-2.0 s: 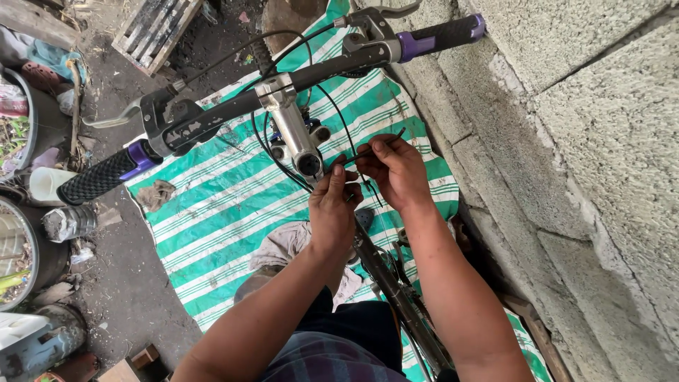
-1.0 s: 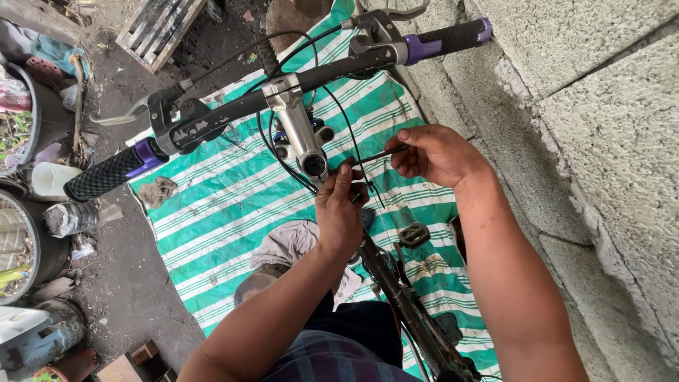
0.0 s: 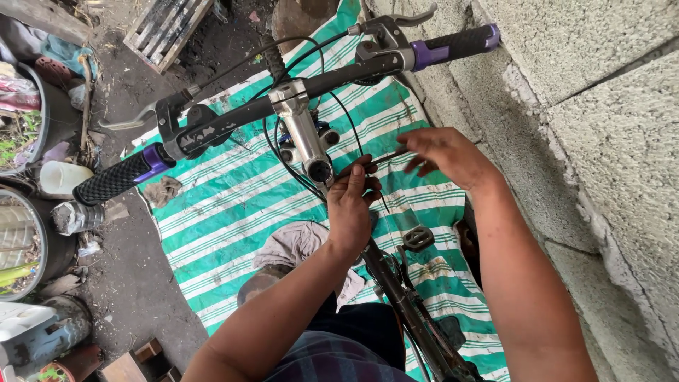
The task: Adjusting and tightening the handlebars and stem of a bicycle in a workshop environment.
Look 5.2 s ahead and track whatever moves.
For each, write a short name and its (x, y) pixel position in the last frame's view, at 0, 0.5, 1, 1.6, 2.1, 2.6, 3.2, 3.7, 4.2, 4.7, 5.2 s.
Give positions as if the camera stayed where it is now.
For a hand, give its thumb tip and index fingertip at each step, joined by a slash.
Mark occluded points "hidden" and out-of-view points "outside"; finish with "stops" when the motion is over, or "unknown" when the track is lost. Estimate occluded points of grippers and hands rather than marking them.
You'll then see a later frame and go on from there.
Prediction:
black Allen key: (388, 157) (390, 157) (394, 159) (381, 159) (377, 160) stops
left hand: (358, 166)/(369, 156) (360, 166)/(368, 157) (363, 166)/(366, 164) (364, 163)/(364, 160) (365, 163)/(365, 162) (362, 164)/(363, 163) (361, 165)/(363, 165) (359, 165)/(361, 166) stops
right hand: (413, 139)/(397, 144) (420, 159)/(404, 142) (402, 161)/(399, 150) (391, 153)/(391, 153) (386, 157)/(389, 158) (383, 152)/(383, 163) (374, 153)/(389, 162) (375, 156)/(382, 163) (376, 155)/(383, 162) (380, 151)/(387, 164) (376, 160)/(382, 163)

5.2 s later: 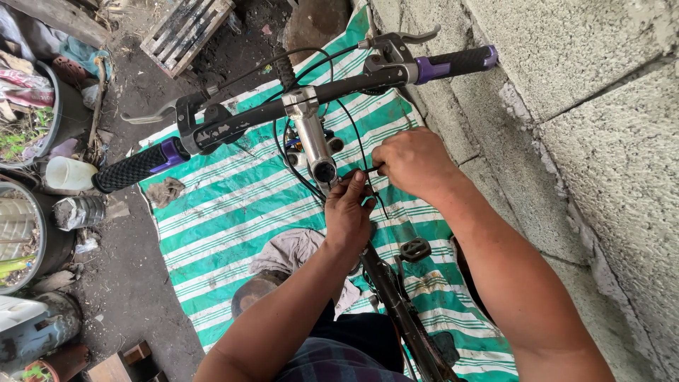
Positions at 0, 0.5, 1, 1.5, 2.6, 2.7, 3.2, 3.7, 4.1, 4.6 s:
black Allen key: (375, 169) (374, 171) (374, 168) (374, 168) (372, 171) (371, 170) (368, 171) (369, 172) (378, 186) (374, 194)
left hand: (361, 171)/(360, 174) (361, 173)/(361, 171) (362, 172)/(362, 167) (363, 172)/(363, 168) (344, 177)/(350, 170) (345, 177)/(351, 169) (341, 177)/(350, 168) (346, 177)/(353, 168) (354, 189)/(359, 185) (362, 200)/(354, 185)
right hand: (378, 167)/(383, 170) (381, 162)/(384, 165) (378, 159)/(381, 167) (384, 165)/(384, 172) (377, 170)/(382, 169) (375, 168)/(382, 167) (376, 168)/(378, 172) (378, 165)/(375, 160) (385, 187)/(386, 185) (376, 195)/(381, 194)

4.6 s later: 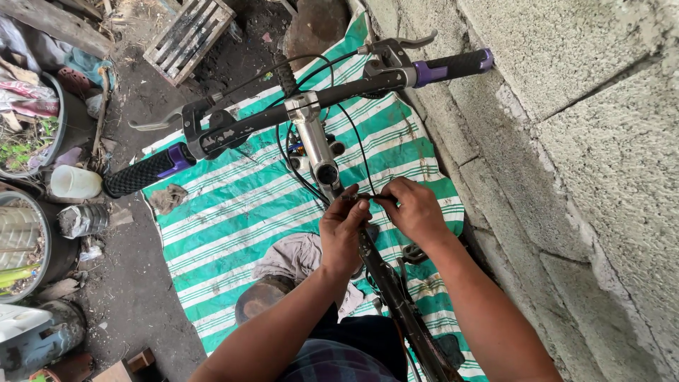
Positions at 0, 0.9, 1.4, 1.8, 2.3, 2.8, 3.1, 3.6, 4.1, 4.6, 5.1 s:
black Allen key: (377, 196) (361, 176) (357, 173) stops
left hand: (365, 202)/(356, 188) (322, 217)/(329, 215) (335, 200)/(338, 195) (334, 193)/(336, 197) (341, 192)/(342, 195) (345, 190)/(345, 192) (339, 191)/(338, 193) stops
right hand: (379, 198)/(384, 197) (370, 173)/(369, 172) (361, 169)/(358, 169) (363, 173)/(361, 174) (363, 172)/(357, 171) (370, 163)/(372, 171) (366, 175)/(371, 175) (371, 165)/(367, 168) (368, 174)/(370, 175) (370, 169)/(361, 164) (371, 171)/(369, 168)

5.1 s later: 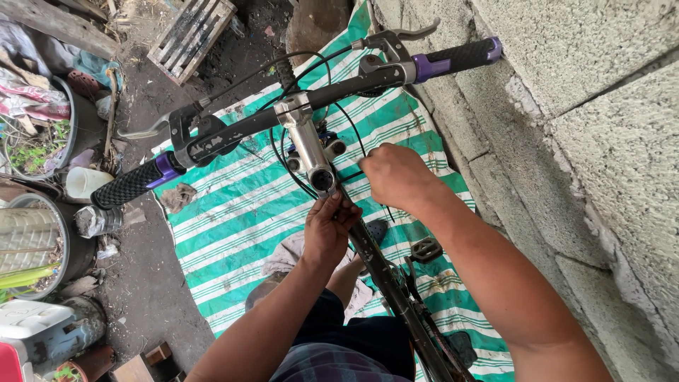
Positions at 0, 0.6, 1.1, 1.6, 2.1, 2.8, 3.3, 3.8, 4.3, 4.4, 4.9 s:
left hand: (338, 192)/(339, 196) (339, 194)/(340, 195) (341, 192)/(342, 192) (341, 191)/(343, 192) (342, 190)/(343, 193) (342, 189)/(345, 192) (344, 189)/(346, 188) (345, 188)/(347, 189) (345, 187)/(344, 193) stops

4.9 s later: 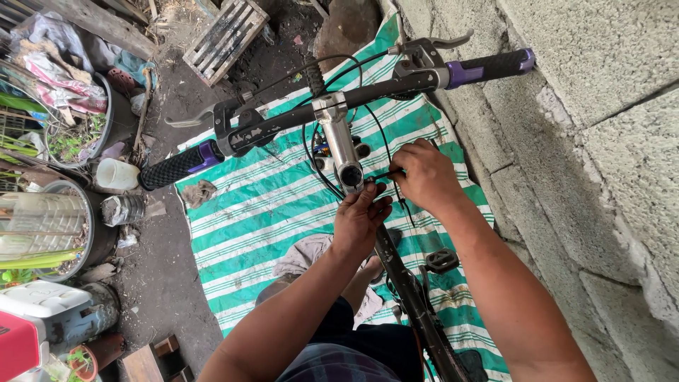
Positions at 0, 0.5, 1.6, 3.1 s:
black Allen key: (386, 175) (401, 192) (380, 353) outside
small silver stem bolt: (370, 180) (380, 195) hidden outside
left hand: (373, 184)/(373, 190) (379, 199)/(376, 192) (345, 310)/(352, 314) outside
right hand: (393, 170)/(396, 170) (394, 197)/(395, 192) (371, 354)/(376, 341) outside

